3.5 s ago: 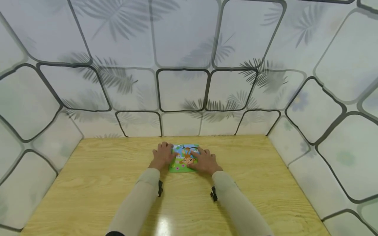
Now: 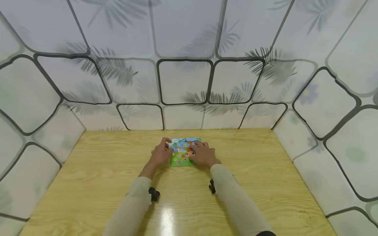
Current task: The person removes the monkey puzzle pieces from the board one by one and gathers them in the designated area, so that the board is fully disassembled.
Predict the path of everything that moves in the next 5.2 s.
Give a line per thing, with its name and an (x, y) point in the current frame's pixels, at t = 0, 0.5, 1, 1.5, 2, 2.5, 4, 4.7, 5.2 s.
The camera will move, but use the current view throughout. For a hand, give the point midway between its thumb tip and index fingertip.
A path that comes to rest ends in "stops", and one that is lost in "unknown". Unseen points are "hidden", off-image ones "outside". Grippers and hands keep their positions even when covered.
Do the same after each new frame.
puzzle corner piece with sky and tree: (175, 146) (176, 160) (177, 169) (177, 171) stops
left hand: (172, 145) (175, 158) (176, 167) (176, 170) (176, 171) (179, 157) (184, 144) (184, 143) (183, 140)

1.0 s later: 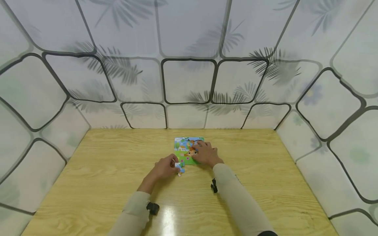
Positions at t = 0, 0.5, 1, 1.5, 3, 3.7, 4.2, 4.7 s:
left hand: (179, 166) (178, 169) (179, 169) (181, 156) (186, 143) (187, 142) (186, 140) (184, 141)

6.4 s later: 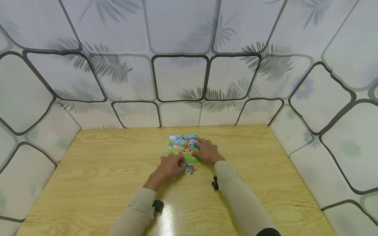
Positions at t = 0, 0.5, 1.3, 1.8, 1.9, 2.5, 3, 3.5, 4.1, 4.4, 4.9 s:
puzzle corner piece with dark branch and leaves: (193, 139) (193, 139) (193, 139) (193, 139) (193, 139) (194, 139) (194, 140) (188, 144) (195, 164) (199, 168) (199, 169)
left hand: (186, 167) (185, 164) (188, 144) (191, 141) (191, 142) (191, 142) (189, 137) (186, 145) (195, 164) (198, 168) (197, 169)

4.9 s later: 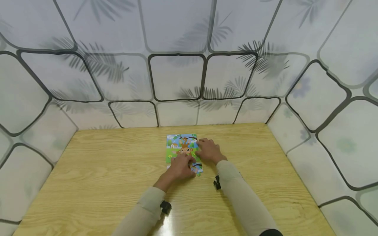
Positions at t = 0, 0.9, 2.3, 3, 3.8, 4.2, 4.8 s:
puzzle edge piece with little house: (172, 146) (172, 146) (173, 146) (171, 147) (174, 177) (174, 183) (174, 183)
left hand: (195, 168) (174, 147) (173, 147) (169, 148) (170, 178) (170, 182) (171, 170)
right hand: (196, 147) (195, 146) (185, 151) stops

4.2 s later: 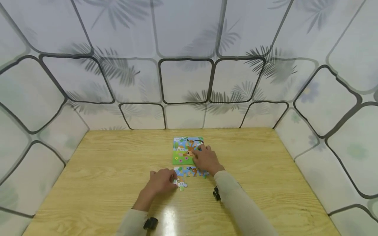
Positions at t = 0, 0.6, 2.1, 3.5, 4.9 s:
left hand: (177, 183) (178, 172) (189, 149) (189, 148) (187, 153)

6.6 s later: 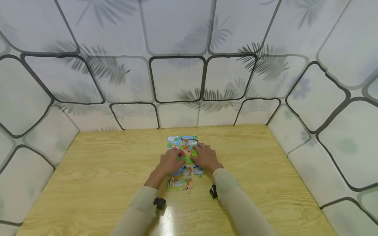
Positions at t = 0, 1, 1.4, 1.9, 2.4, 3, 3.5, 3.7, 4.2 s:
puzzle edge piece with monkey ear and greenery: (193, 149) (193, 149) (192, 147) (190, 146) (192, 158) (198, 178) (201, 182) stops
left hand: (186, 159) (188, 151) (188, 149) (188, 145) (190, 159) (197, 176) (199, 176) (194, 169) (173, 154)

